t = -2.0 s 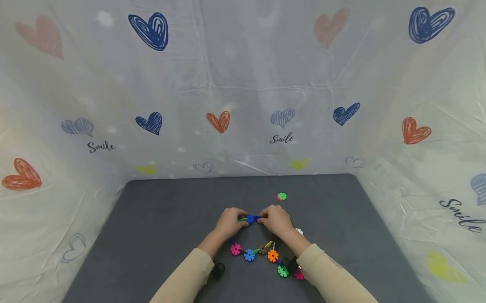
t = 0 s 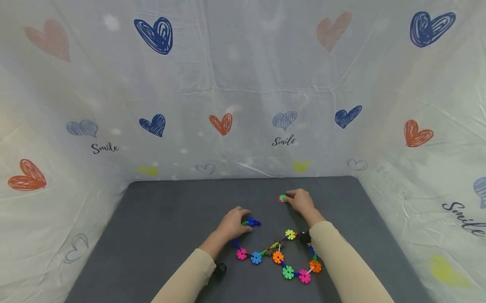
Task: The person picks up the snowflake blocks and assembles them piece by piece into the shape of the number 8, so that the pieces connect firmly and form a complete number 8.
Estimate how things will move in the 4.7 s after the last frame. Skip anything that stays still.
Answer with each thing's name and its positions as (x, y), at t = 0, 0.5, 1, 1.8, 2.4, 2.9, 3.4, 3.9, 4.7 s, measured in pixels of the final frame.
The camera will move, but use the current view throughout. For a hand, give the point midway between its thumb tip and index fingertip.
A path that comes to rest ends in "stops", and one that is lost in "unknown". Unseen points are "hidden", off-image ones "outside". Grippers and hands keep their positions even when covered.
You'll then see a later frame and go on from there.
green snowflake block: (283, 198) (284, 205) (266, 222) (262, 223) (262, 223) (259, 222) (260, 218) (260, 218) (256, 224)
pink snowflake block: (281, 200) (281, 200) (281, 200) (281, 200) (281, 206) (275, 213) (268, 221) (267, 219) (264, 227)
left hand: (250, 222) (254, 225) (252, 223) (257, 221) (255, 223) (259, 222) (259, 219) (259, 218) (258, 224)
right hand: (284, 196) (285, 205) (267, 223) (264, 224) (280, 203) (272, 218) (264, 225) (263, 223) (279, 246)

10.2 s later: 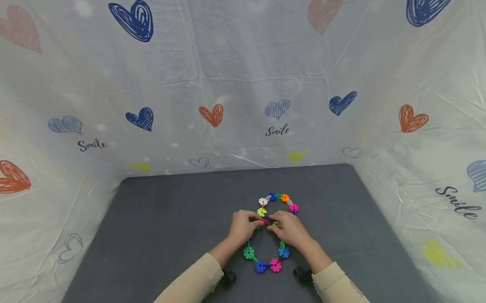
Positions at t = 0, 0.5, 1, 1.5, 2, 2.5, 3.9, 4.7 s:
chain of colorful snowflake blocks: (270, 225) (267, 223) (268, 219) (264, 215) stops
pink snowflake block: (265, 222) (262, 220) (260, 219) (257, 214) stops
left hand: (263, 221) (262, 220) (247, 218) (242, 219) (242, 222) stops
right hand: (266, 224) (261, 223) (281, 220) (278, 221) stops

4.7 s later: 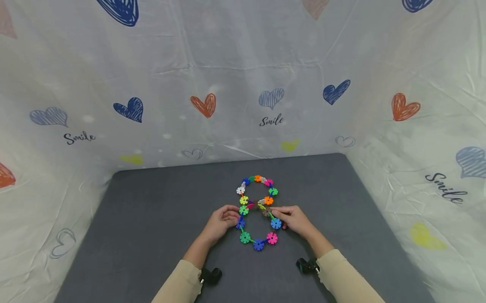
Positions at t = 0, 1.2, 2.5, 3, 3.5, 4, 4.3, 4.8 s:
chain of colorful snowflake blocks: (259, 208) (260, 208) (262, 211) (264, 214) (262, 217) (264, 217) (262, 215) (260, 214)
left hand: (237, 215) (238, 216) (263, 211) (270, 216) (268, 217) (269, 219) (267, 215) (268, 212)
right hand: (270, 211) (270, 211) (272, 220) (274, 220) (274, 221) (277, 222) (276, 221) (272, 220)

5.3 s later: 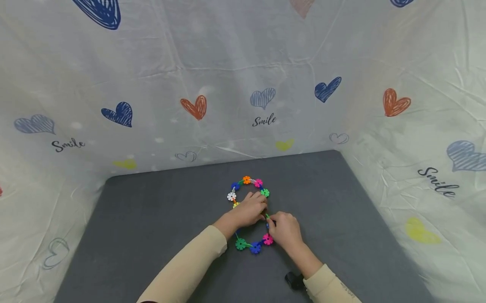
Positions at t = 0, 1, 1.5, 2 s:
left hand: (263, 216) (230, 229) (231, 229) unknown
right hand: (267, 222) (264, 211) (266, 212) unknown

